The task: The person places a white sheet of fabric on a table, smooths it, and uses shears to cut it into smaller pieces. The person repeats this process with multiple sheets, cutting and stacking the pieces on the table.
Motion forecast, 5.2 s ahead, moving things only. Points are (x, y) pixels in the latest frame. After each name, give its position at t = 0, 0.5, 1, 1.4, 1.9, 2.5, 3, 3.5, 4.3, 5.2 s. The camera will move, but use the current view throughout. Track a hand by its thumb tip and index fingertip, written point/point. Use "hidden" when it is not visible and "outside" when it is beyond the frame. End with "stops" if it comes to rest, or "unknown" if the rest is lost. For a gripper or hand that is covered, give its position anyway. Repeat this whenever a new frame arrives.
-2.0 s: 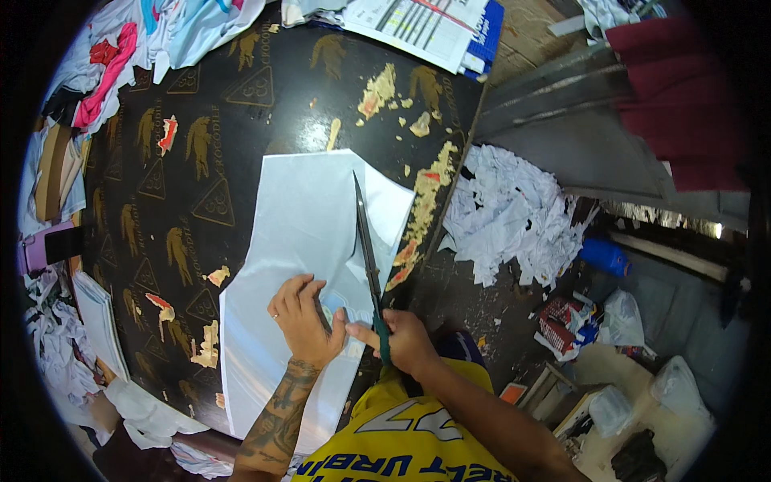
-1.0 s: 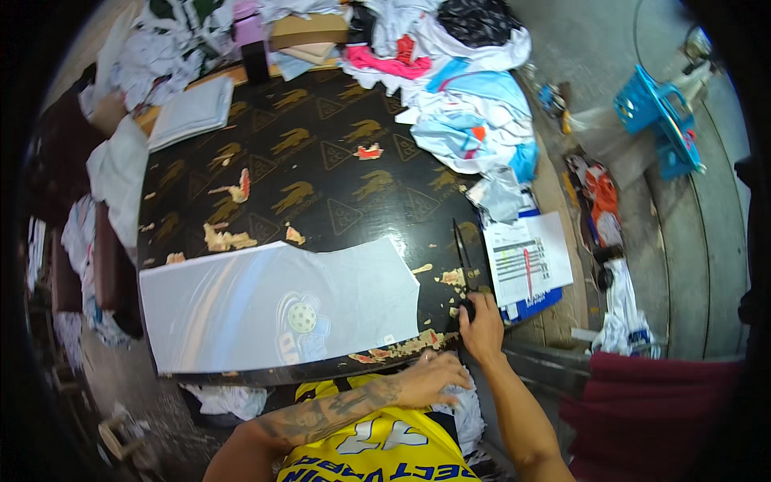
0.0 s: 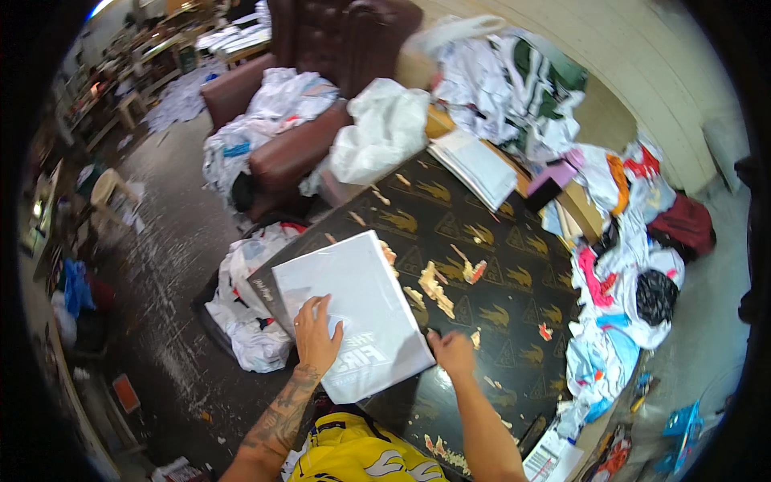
pale blue printed shirt panel: (352, 313) (412, 306) (395, 309) (395, 309) (395, 309) (395, 309) (395, 309) (424, 269) (442, 247) (473, 165)
small pale fabric piece with dark stripe: (567, 415) (567, 415) (570, 411) (563, 418) (555, 412) (544, 394) (448, 301) (415, 326) (443, 255) hidden
left hand: (337, 324)/(322, 294) (451, 312)/(459, 287) (540, 409)/(540, 400) (568, 403)/(547, 410) (532, 392)/(526, 392) (569, 362)/(560, 351) (401, 291)/(403, 282) (360, 369)/(365, 356) (414, 231)/(406, 214) (463, 271)/(462, 243)
right hand: (423, 330)/(437, 341) (505, 391)/(505, 394) (552, 418)/(557, 416) (558, 430)/(556, 430) (573, 445)/(572, 445) (538, 396)/(533, 385) (499, 329)/(500, 325) (442, 383)/(446, 369) (487, 257)/(496, 255) (572, 286)/(576, 292)

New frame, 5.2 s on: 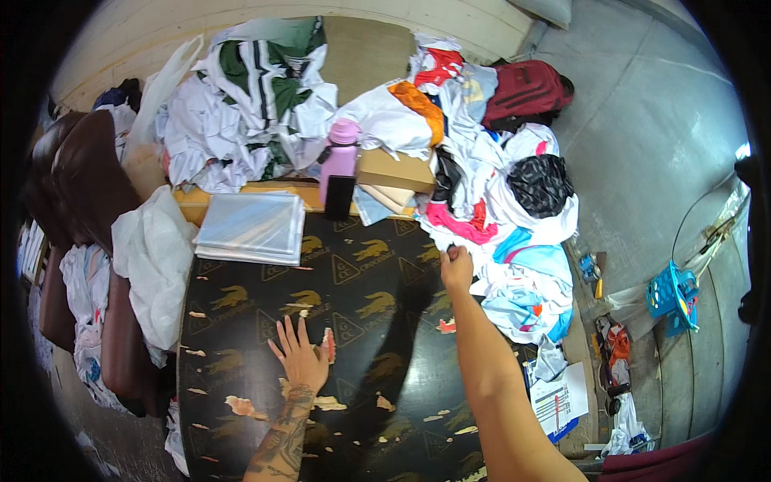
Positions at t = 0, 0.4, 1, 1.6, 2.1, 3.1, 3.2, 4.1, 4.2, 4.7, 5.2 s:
green-handled shears: (517, 422) (517, 422) (517, 422) (517, 422) (517, 422) hidden hidden outside outside outside (374, 481)
black barber-pattern fabric with white border: (540, 184) (540, 184) (540, 193) (373, 438) (313, 424) (344, 387) (347, 376) (361, 376) (360, 374) (360, 369) (369, 362)
black Kingpin logo fabric with white border: hidden hidden hidden hidden outside outside outside outside outside outside (252, 469)
left hand: (320, 345)/(296, 321) (328, 349)/(298, 325) (324, 352)/(297, 326) (267, 470)/(270, 456) outside (245, 321)/(218, 293) (255, 319)/(228, 290) outside outside outside outside
right hand: (442, 253)/(450, 254) (478, 233)/(485, 233) (518, 240)/(527, 228) (445, 477)/(443, 462) (507, 377)/(499, 360) (425, 384)/(439, 349) (438, 382)/(452, 346) outside outside outside outside

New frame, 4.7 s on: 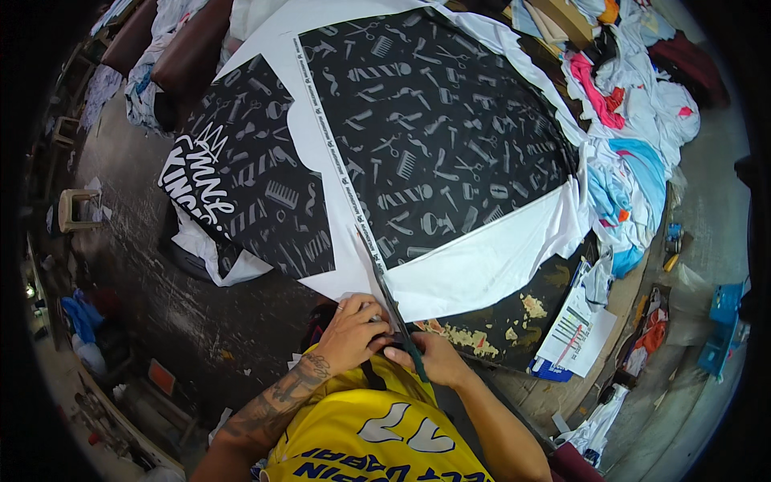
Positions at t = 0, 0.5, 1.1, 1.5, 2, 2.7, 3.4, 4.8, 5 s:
green-handled shears: (395, 316) (373, 257) (344, 173) (314, 97) (332, 75) (573, 361) stops
black barber-pattern fabric with white border: (434, 139) (444, 150) (443, 153) (444, 141) (444, 141) (404, 234) (610, 59) stops
black Kingpin logo fabric with white border: (247, 181) (244, 170) (242, 181) (231, 137) (235, 166) (250, 183) (246, 191) (381, 202) (367, 206)
left hand: (384, 342)/(387, 332) (381, 352)/(389, 335) (392, 332)/(393, 331) (345, 224)/(341, 231) (278, 213)/(280, 200) (366, 290)/(375, 267) (235, 79)/(239, 43) (273, 203)/(244, 177) (297, 162)/(287, 136)
right hand: (390, 358)/(403, 356) (355, 284)/(382, 296) (311, 182)/(345, 215) (289, 108)/(318, 144) (326, 124)/(352, 147) (454, 313)/(480, 289) (336, 248)/(347, 227) (524, 341)/(540, 331) (452, 272)/(464, 252)

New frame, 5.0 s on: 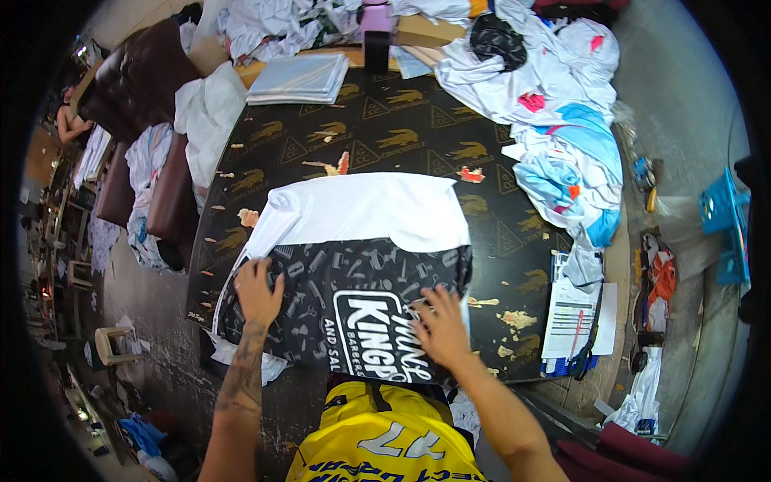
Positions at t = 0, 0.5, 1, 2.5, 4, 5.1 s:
black Kingpin logo fabric with white border: (349, 289) (331, 328) (325, 296) (354, 243) (364, 269) (346, 235)
left hand: (278, 277)/(264, 260) (231, 277)/(216, 256) (234, 201)/(224, 182) (221, 342)/(235, 340) (246, 169)/(234, 169) (415, 209)/(414, 183)
right hand: (426, 320)/(429, 300) (422, 360)/(435, 333) (392, 282)/(402, 251) (446, 394)/(456, 387) (498, 181)/(500, 190) (471, 327)/(478, 337)

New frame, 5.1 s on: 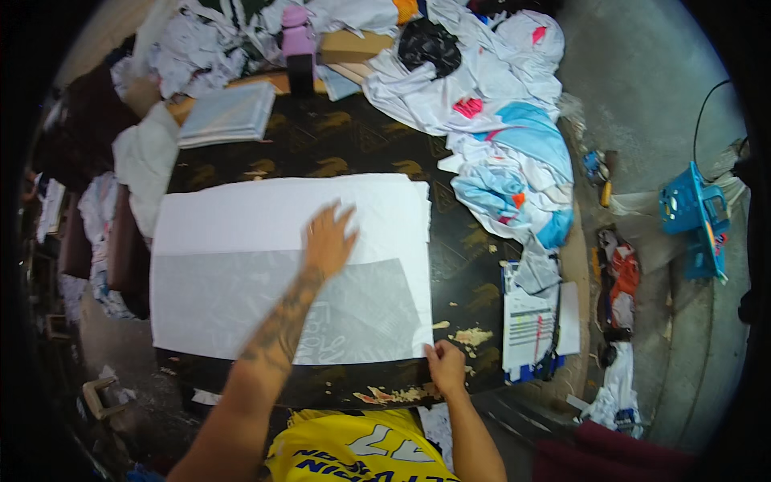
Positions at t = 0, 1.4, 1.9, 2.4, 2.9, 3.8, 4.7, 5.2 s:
black barber-pattern fabric with white border: (429, 53) (429, 53) (429, 53) (427, 53) (434, 71) (325, 409) (307, 308) (296, 325)
black Kingpin logo fabric with white border: (292, 271) (296, 285) (314, 285) (314, 285) (314, 285) (314, 285) hidden hidden
left hand: (353, 239)/(349, 213) (227, 265)/(209, 235) (382, 304)/(379, 284) (242, 406)/(231, 398) (220, 358)/(209, 347) (111, 366)/(106, 346) (155, 200)/(152, 191) (179, 234)/(174, 224)
right hand: (428, 347)/(436, 355) (447, 365)/(462, 364) (469, 336)/(472, 344) (471, 134)/(477, 137) (482, 12)/(476, 17) (584, 372)/(600, 351) (488, 181)/(494, 180) (429, 242)/(435, 217)

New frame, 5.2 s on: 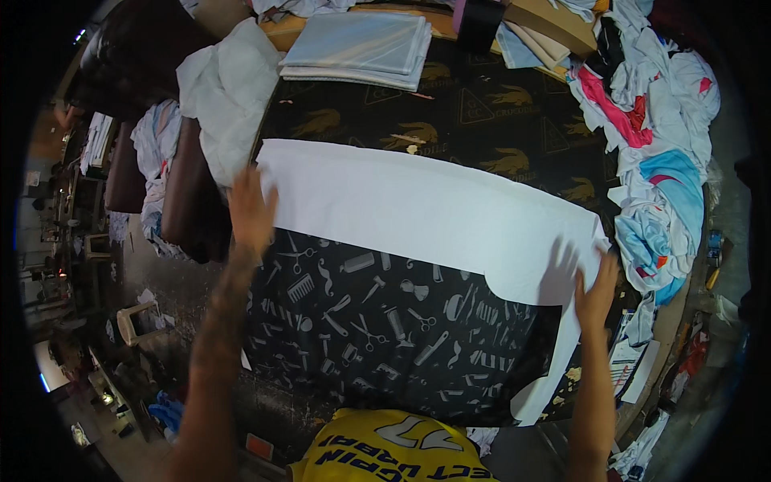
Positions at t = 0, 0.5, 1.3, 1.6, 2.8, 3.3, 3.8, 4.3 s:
black barber-pattern fabric with white border: (398, 307) (397, 283) (428, 331) (435, 293) (434, 283) (420, 285) (411, 276) (420, 284)
left hand: (275, 196)/(267, 181) (259, 364)/(259, 359) (236, 298)/(242, 289) (284, 199)/(280, 207) (531, 309)/(544, 285) (293, 325)/(269, 312) (237, 304)/(228, 300) (216, 298)/(212, 298)
right hand: (581, 275)/(596, 254) (496, 429)/(497, 424) (573, 454)/(583, 441) (618, 341)/(614, 345) (537, 389)/(546, 392) (544, 380)/(549, 385) (560, 372)/(557, 382) (573, 385)/(589, 375)

